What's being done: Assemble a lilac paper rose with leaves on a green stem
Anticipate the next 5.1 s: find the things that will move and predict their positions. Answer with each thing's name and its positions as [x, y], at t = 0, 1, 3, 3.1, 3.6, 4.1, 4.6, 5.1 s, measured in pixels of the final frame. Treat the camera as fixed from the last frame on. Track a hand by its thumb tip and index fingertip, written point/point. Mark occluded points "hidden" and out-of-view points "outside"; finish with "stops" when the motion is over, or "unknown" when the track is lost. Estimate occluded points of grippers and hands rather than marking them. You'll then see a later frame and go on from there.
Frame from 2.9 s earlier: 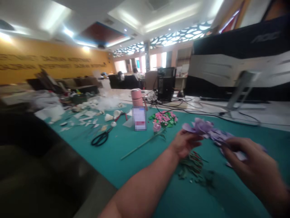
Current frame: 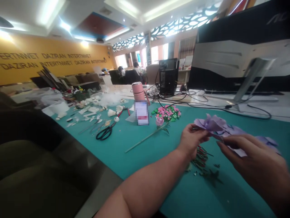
lilac rose head: [212, 125] [208, 121] [206, 119] [205, 119] [201, 118] [204, 120] [204, 119] [208, 121]
lilac petal: hidden hidden hidden [271, 135] [230, 131] [224, 138] [229, 138] [227, 132]
left hand: [212, 131]/[202, 127] [211, 129]/[203, 125] [203, 125]/[199, 123] [203, 124]/[200, 123] [200, 122]/[197, 120] [202, 126]/[200, 122] [204, 126]/[200, 120] [208, 129]/[204, 122]
right hand: [221, 142]/[223, 143] [219, 140]/[218, 140] unknown

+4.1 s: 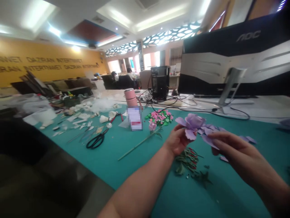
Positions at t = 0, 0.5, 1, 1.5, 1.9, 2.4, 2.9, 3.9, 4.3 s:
lilac rose head: [192, 124] [192, 123] [195, 125] [197, 126] [198, 126] [200, 127] [202, 128] [190, 120] [188, 119]
lilac petal: [209, 140] [213, 139] [211, 134] [210, 135] [210, 135] [210, 135] [211, 135] hidden hidden
left hand: [190, 130]/[188, 126] [192, 129]/[189, 124] [196, 132]/[192, 126] [198, 132]/[193, 126] [197, 132]/[193, 126] [198, 131]/[192, 128] [199, 133]/[193, 127] [189, 126]/[184, 123] [187, 124]/[182, 123]
right hand: [214, 142]/[209, 137] [209, 141]/[208, 139] [218, 138]/[213, 135] [217, 139]/[216, 138] [215, 139]/[214, 138] [217, 139]/[214, 139] [217, 139]/[213, 139] [266, 124]/[255, 125] [261, 132]/[251, 129]

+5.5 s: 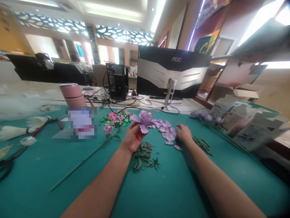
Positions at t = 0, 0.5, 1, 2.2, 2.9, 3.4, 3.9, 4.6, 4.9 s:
lilac rose head: [144, 120] [147, 124] [147, 124] outside [31, 120] [129, 119] [144, 123] stops
lilac petal: hidden hidden hidden hidden hidden [151, 123] [162, 127] [157, 132] [158, 132]
left hand: [142, 125]/[139, 123] [143, 128]/[141, 126] [144, 130]/[143, 126] outside [35, 123]/[39, 123] [126, 122]/[129, 121] [144, 126]/[142, 123] [145, 126]/[146, 124] [145, 125]/[146, 125]

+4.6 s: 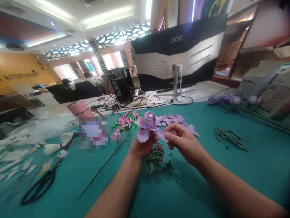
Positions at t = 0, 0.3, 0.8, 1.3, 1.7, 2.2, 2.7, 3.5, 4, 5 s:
lilac rose head: [148, 124] [149, 124] [150, 125] [151, 125] [153, 125] [154, 123] [154, 123] [147, 122] [150, 124] [153, 125]
left hand: [149, 129]/[150, 127] [149, 128]/[150, 127] [149, 127]/[151, 128] [152, 128]/[153, 122] [154, 130]/[154, 123] [151, 127]/[152, 126] [156, 129]/[151, 124] [148, 126]/[144, 126] [149, 129]/[147, 127] [152, 131]/[151, 126]
right hand: [164, 134]/[165, 133] [165, 133]/[166, 132] [165, 133]/[166, 132] [165, 133]/[168, 133] [165, 133]/[169, 133] [164, 133]/[168, 134] [161, 135]/[164, 134] [192, 125]/[188, 123] [188, 128]/[187, 126] unknown

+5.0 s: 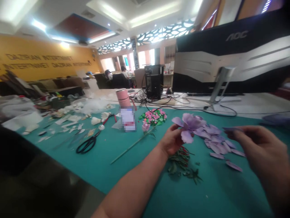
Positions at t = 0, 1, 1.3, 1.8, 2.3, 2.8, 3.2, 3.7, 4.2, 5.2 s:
lilac rose head: [189, 125] [189, 124] [192, 126] [194, 127] [196, 126] [197, 126] [198, 126] [197, 126] [198, 127] [196, 125]
lilac petal: hidden [214, 134] [207, 136] stops
left hand: [188, 130]/[185, 126] [189, 129]/[186, 124] [193, 130]/[189, 125] [194, 131]/[189, 125] stops

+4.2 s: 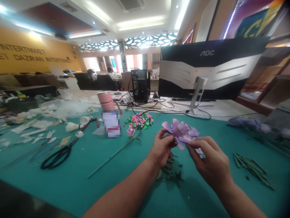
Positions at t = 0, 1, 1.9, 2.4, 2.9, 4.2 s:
lilac rose head: [179, 131] [178, 129] [179, 130] [176, 132] [178, 134] [180, 143]
lilac petal: [185, 140] [186, 138] [187, 138] [186, 139] [188, 141] [191, 158]
left hand: [177, 136]/[170, 131] [177, 135]/[170, 129] [177, 135]/[171, 129] [175, 136]/[170, 131] [175, 140]/[173, 133] [178, 146]/[178, 137]
right hand: [189, 146]/[189, 146] [190, 144]/[189, 146] [190, 144]/[188, 145] [188, 145]/[188, 143] [190, 144]/[188, 146] [196, 138]/[200, 149]

